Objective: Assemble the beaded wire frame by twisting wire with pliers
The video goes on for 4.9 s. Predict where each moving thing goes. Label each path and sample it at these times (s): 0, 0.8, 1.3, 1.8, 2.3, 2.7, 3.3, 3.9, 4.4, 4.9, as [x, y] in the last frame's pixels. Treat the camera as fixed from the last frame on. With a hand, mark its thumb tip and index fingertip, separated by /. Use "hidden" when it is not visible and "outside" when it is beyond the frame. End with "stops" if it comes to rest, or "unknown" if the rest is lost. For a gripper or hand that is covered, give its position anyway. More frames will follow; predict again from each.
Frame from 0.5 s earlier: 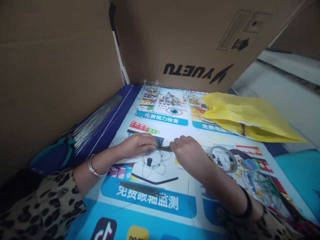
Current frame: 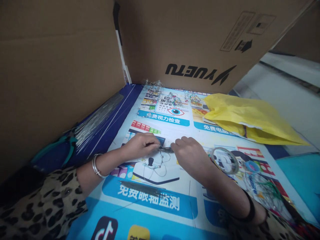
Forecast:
dark needle-nose pliers: [169, 149] [168, 149] [177, 153] [172, 159] [171, 152] [180, 153] [178, 150] [177, 149] stops
left hand: [157, 145]/[159, 149] [157, 145]/[157, 150] [155, 145]/[156, 149] [155, 145]/[156, 150] [156, 147]/[157, 151] [158, 149]/[158, 152] [162, 152]/[158, 154] [158, 152]/[158, 155] [155, 152]/[159, 156] [159, 149]/[158, 152]
right hand: [178, 150]/[175, 152] [176, 149]/[174, 152] [186, 154]/[183, 155] [181, 160]/[179, 162] [180, 153]/[178, 154] [190, 153]/[188, 156] [184, 151]/[186, 153] [187, 150]/[187, 153] stops

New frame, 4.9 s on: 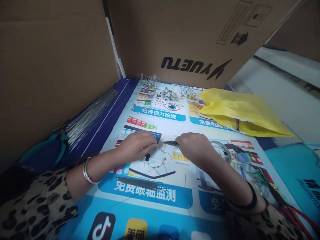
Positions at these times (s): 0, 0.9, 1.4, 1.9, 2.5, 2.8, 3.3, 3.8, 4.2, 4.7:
dark needle-nose pliers: [173, 143] [170, 152] [169, 152] [170, 152] [169, 151] stops
left hand: [155, 145]/[155, 147] [154, 144]/[156, 145] [155, 146]/[157, 147] [154, 146]/[156, 149] [153, 147]/[156, 150] [152, 146]/[157, 149] [150, 145]/[157, 148] [151, 145]/[157, 149] [155, 148]/[161, 149] [153, 144]/[155, 147]
right hand: [183, 143]/[182, 146] [181, 154]/[178, 155] [179, 152]/[177, 155] [178, 153]/[176, 156] [178, 152]/[176, 155] [179, 151]/[176, 155] [178, 151]/[176, 154] [175, 149]/[175, 153] stops

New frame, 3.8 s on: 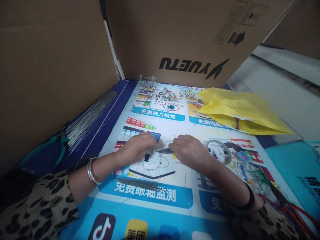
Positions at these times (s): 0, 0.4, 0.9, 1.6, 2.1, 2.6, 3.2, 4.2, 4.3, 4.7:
dark needle-nose pliers: [167, 151] [167, 150] [167, 150] [166, 147] [167, 147] [171, 149] [164, 148] [173, 137] stops
beaded wire frame: [154, 159] [155, 159] [155, 159] [156, 159] [157, 159] [156, 158] hidden [151, 154] stops
left hand: [150, 145]/[157, 150] [154, 149]/[161, 149] [152, 144]/[154, 147] [149, 145]/[153, 149] [151, 145]/[153, 149] [154, 144]/[161, 143] unknown
right hand: [174, 149]/[175, 152] [176, 149]/[175, 152] [175, 148]/[175, 152] [174, 146]/[174, 150] [174, 144]/[175, 149] [174, 152]/[174, 148] [167, 152]/[165, 145] [175, 139]/[172, 136] [174, 139]/[171, 137] [175, 141]/[172, 139]

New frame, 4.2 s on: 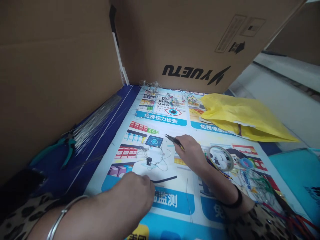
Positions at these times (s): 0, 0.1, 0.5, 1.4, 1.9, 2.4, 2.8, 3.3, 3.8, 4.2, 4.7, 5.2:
dark needle-nose pliers: [175, 141] [175, 141] [176, 143] [168, 167] [174, 163] [171, 155] [169, 152] [174, 147] [174, 146] [173, 145] [177, 148] [168, 155]
beaded wire frame: [153, 159] [153, 159] [153, 159] [153, 159] [153, 159] [160, 163] [160, 163] [161, 162] [161, 162] [161, 162] [157, 157] [157, 159]
short thin wire piece: hidden hidden hidden [163, 174] [163, 166] [164, 161] [164, 158] [164, 158] [164, 156] [165, 154] [157, 140] [157, 145]
left hand: [137, 197]/[141, 198] [136, 199]/[142, 200] [141, 198]/[146, 201] [148, 177]/[156, 178] [153, 163]/[152, 166] [154, 159]/[156, 160] [160, 155]/[159, 161] [161, 156]/[159, 162] [161, 156]/[159, 162] [163, 152]/[162, 157] [157, 138]/[154, 142] [158, 139]/[152, 144]
right hand: [177, 143]/[174, 141] [176, 144]/[173, 141] [177, 146]/[174, 143] [171, 176]/[169, 175] [171, 171]/[173, 173] [169, 165]/[172, 166] [165, 163]/[169, 164] [167, 157]/[169, 157] [169, 156]/[169, 157] [168, 155]/[169, 157] [178, 149]/[174, 146] [177, 154]/[170, 150]

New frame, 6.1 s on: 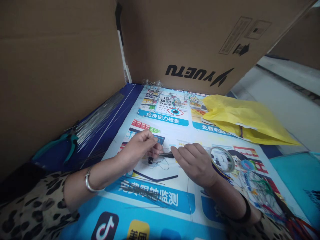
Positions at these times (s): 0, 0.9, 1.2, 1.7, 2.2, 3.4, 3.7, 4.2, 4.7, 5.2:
dark needle-nose pliers: [169, 155] [168, 155] [168, 156] [168, 156] [168, 154] [172, 153] [165, 158] stops
short thin wire piece: [159, 143] [159, 144] [159, 144] [159, 144] [159, 143] [158, 142] [154, 137] [154, 139] [156, 141] [158, 141]
left hand: [161, 137]/[153, 142] [161, 140]/[153, 144] [161, 140]/[153, 144] [162, 140]/[153, 144] [161, 140]/[154, 144] [158, 141]/[153, 145] stops
right hand: [178, 154]/[172, 150] [177, 155]/[171, 150] [176, 156]/[171, 150] [176, 155]/[170, 150] [175, 155]/[170, 150] [172, 155]/[170, 152] [173, 158]/[167, 151] [173, 159]/[166, 152] [172, 160]/[166, 154] [169, 160]/[165, 156]

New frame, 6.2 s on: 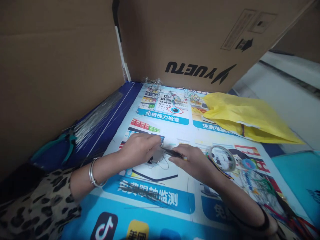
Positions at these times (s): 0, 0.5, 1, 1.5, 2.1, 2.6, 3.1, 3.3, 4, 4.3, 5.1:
dark needle-nose pliers: [173, 153] [176, 150] [174, 149] [177, 144] [174, 144] [173, 146] [173, 146] [176, 144] [175, 144] [173, 145] [172, 145]
short thin wire piece: [162, 141] [164, 141] [163, 142] [160, 132] [163, 137] [163, 137] [163, 138] [164, 137] [163, 142] stops
left hand: [157, 143]/[155, 146] [163, 140]/[161, 143] [162, 140]/[160, 144] [156, 130]/[154, 134] [163, 139]/[164, 142] [158, 135]/[161, 134] [159, 138]/[161, 137] [161, 138]/[162, 139] [159, 143]/[160, 144] stops
right hand: [172, 157]/[171, 157] [175, 153]/[175, 154] [173, 153]/[174, 155] [175, 147]/[178, 145] [171, 146]/[172, 145] [169, 148]/[170, 147] [170, 149]/[171, 149] [172, 147]/[173, 148] [174, 147]/[176, 145] stops

